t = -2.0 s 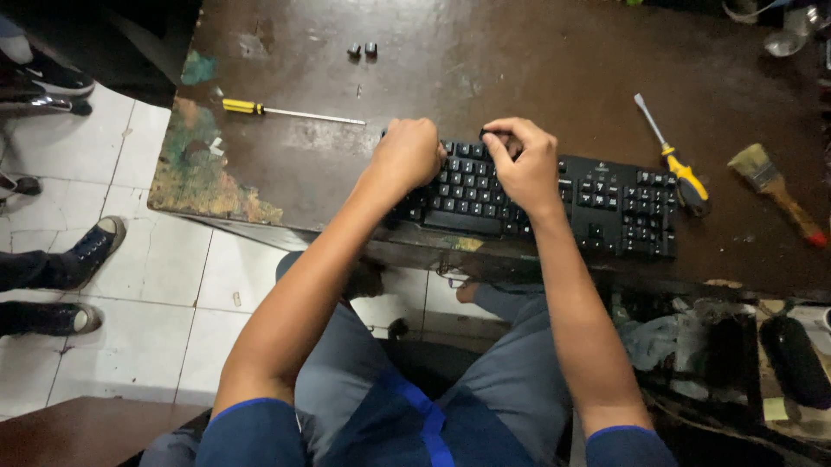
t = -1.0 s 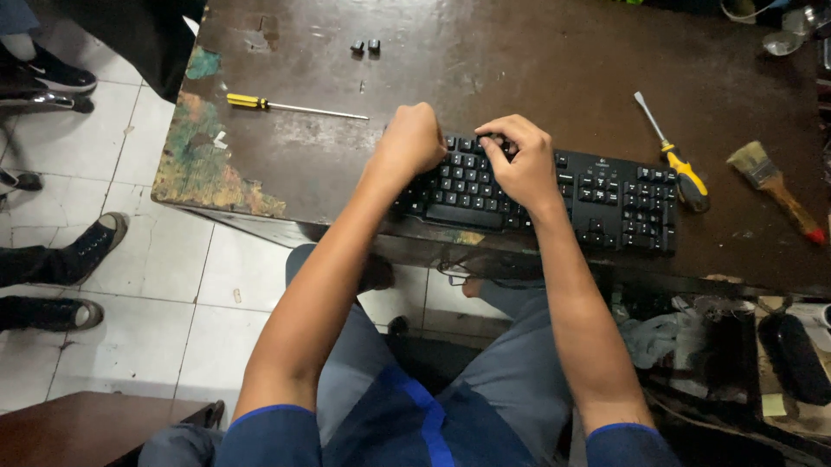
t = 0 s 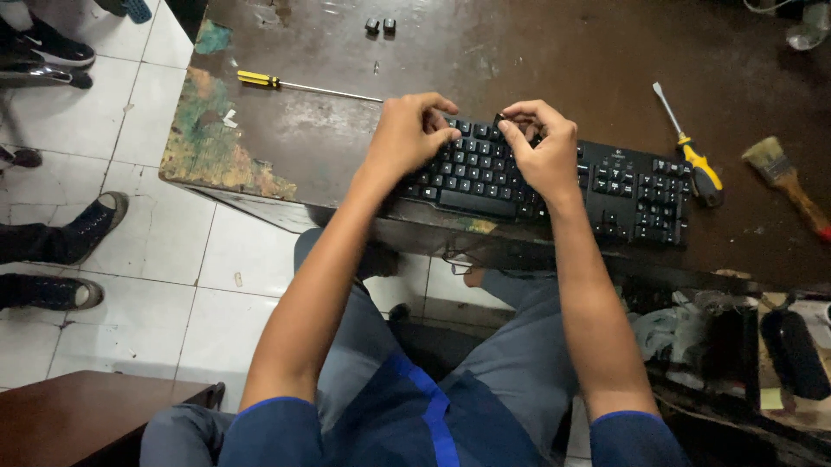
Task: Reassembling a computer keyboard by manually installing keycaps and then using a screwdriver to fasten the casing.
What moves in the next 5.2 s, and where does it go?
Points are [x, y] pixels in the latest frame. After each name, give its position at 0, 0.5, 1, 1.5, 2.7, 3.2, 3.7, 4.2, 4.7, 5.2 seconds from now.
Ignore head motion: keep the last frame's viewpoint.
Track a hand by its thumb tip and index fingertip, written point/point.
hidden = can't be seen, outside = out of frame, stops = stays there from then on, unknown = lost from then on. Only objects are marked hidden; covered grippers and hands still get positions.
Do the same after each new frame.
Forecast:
black keycap: [500, 118] [510, 121] [498, 124] hidden [413, 117] hidden hidden hidden hidden hidden
left hand: [453, 135]/[457, 113] [507, 129]/[512, 117] [489, 127]/[500, 107] [491, 114]/[505, 93] [422, 120]/[430, 116] [445, 132]/[444, 136] [427, 133]/[441, 141] [429, 142]/[427, 137] [438, 138]/[442, 140] [432, 134]/[438, 147]

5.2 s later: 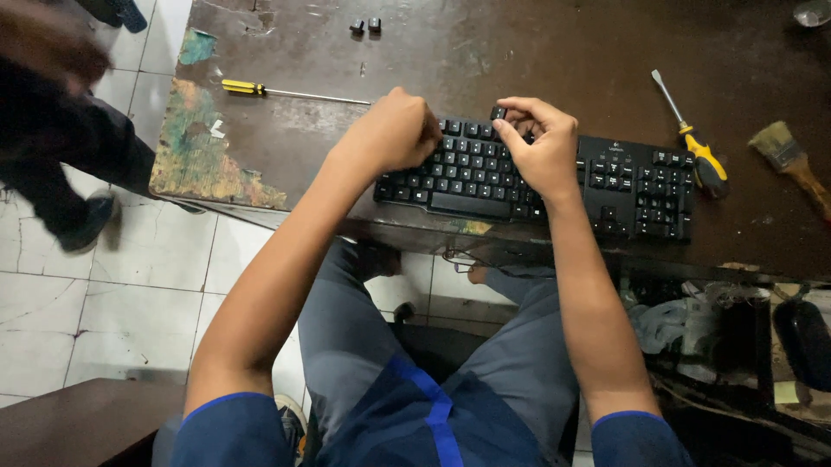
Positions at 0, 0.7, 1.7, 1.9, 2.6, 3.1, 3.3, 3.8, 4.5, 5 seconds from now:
black keycap: [499, 114] [498, 113] [499, 118] [501, 115] [501, 114] [500, 113] [501, 113] [498, 115] [467, 123] [450, 115]
left hand: [422, 136]/[430, 148] [419, 138]/[433, 141] [425, 130]/[439, 105] [421, 129]/[437, 117] [404, 153]/[399, 136] [421, 140]/[422, 138] [411, 130]/[423, 137] [423, 150]/[422, 142] [402, 126]/[400, 108] [389, 113]/[391, 100]
right hand: [496, 123]/[497, 105] [495, 122]/[496, 105] [498, 123]/[498, 107] [498, 124]/[499, 107] [499, 121]/[502, 101] [500, 121]/[502, 102] [498, 122]/[498, 105] [496, 121]/[498, 101] [468, 132]/[463, 113] [453, 122]/[446, 106]

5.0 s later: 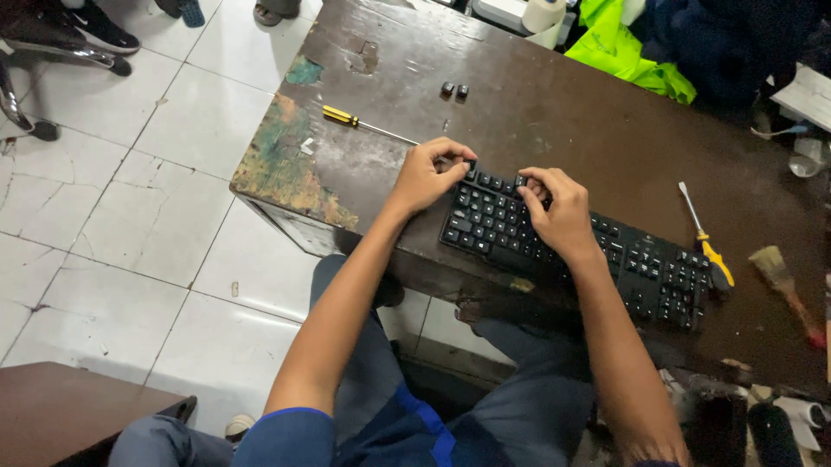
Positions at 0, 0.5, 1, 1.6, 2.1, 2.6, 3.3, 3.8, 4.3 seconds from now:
black keycap: [522, 182] [547, 177] [536, 181] [535, 181] [531, 180] [533, 180] [489, 193] [571, 183] [636, 185]
left hand: [467, 168]/[473, 157] [484, 172]/[488, 160] [480, 195]/[480, 189] [479, 195]/[477, 188] [484, 183]/[474, 173] [482, 183]/[472, 172] [464, 166]/[469, 160] [467, 167]/[470, 163] [473, 172]/[481, 165]
right hand: [523, 188]/[521, 174] [543, 183]/[549, 168] [533, 189]/[539, 175] [531, 190]/[535, 176] [530, 187]/[534, 172] [532, 186]/[535, 172] [488, 199]/[486, 188] [570, 190]/[572, 177] [631, 189]/[637, 179]

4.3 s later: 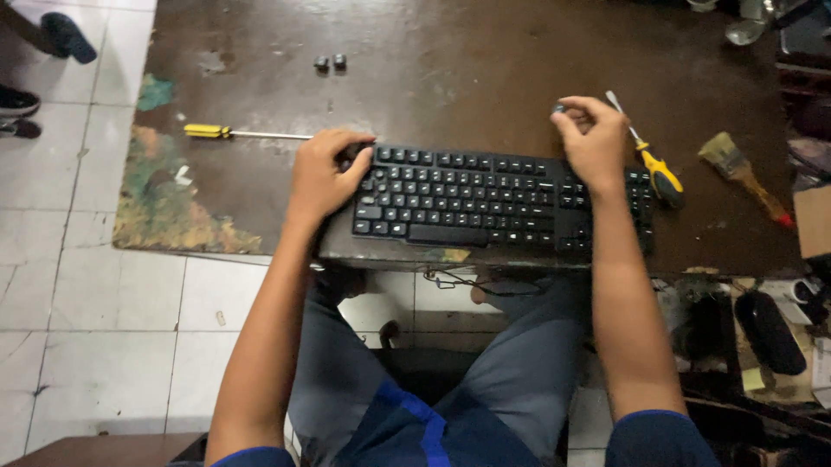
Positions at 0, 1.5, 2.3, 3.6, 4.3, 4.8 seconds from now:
black keycap: [560, 109] [548, 117] [554, 114] [376, 172] [377, 179] hidden
left hand: [369, 152]/[376, 141] [353, 146]/[369, 138] [351, 148]/[369, 139] [356, 149]/[366, 143] [357, 149]/[367, 143] [339, 141]/[352, 132]
right hand: [555, 116]/[559, 102] [547, 123]/[548, 110] [550, 120]/[552, 104] [381, 179]/[375, 167] [381, 176]/[379, 177] [358, 77]/[353, 51]

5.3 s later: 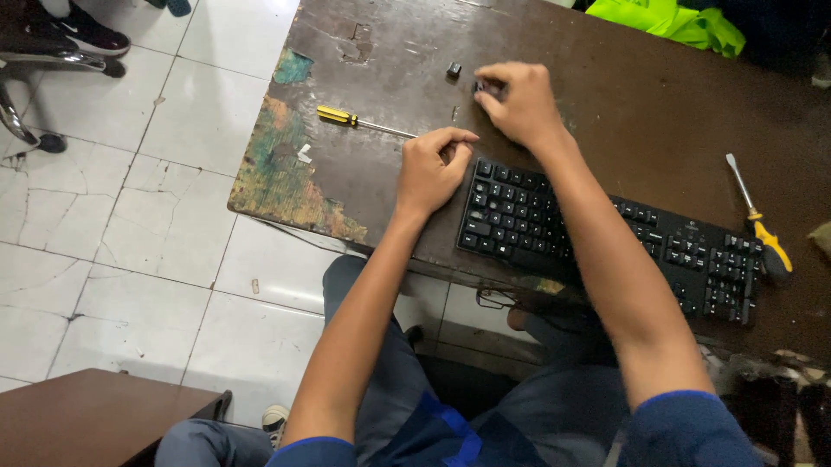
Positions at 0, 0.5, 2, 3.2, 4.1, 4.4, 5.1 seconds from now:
black keycap: [479, 87] [515, 170] [483, 182] [479, 185] hidden hidden hidden
black keycap: [454, 70] [454, 70] [454, 70] [454, 70] [454, 70] [453, 73] [508, 185]
left hand: [463, 146]/[476, 142] [462, 141]/[475, 139] [463, 141]/[476, 139] [464, 140]/[478, 138] [455, 129]/[469, 122] [443, 84]/[469, 59] [501, 191]/[514, 178]
right hand: [477, 95]/[475, 76] [516, 177]/[513, 166] [486, 190]/[480, 189] [481, 186]/[479, 186] [599, 171]/[596, 157] [605, 170]/[598, 167] [599, 169]/[597, 165]

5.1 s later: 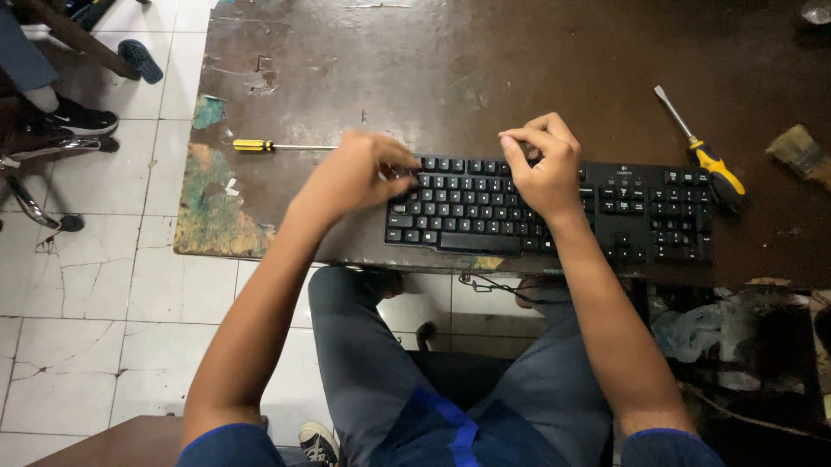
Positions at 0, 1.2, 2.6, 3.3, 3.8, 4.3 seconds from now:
black keycap: [414, 175] [417, 196] hidden hidden hidden hidden
flathead screwdriver with thick yellow and black handle: [700, 152] [700, 152] [700, 152] [700, 152] [700, 145] [647, 119]
left hand: [410, 183]/[421, 167] [410, 205]/[416, 194] [513, 274]/[477, 209] [512, 269]/[508, 188] [525, 264]/[511, 183] [538, 265]/[510, 173]
right hand: [504, 139]/[501, 135] [508, 140]/[505, 136] [604, 159]/[615, 138] [586, 164]/[590, 160] [699, 152]/[714, 147] [642, 139]/[662, 123]

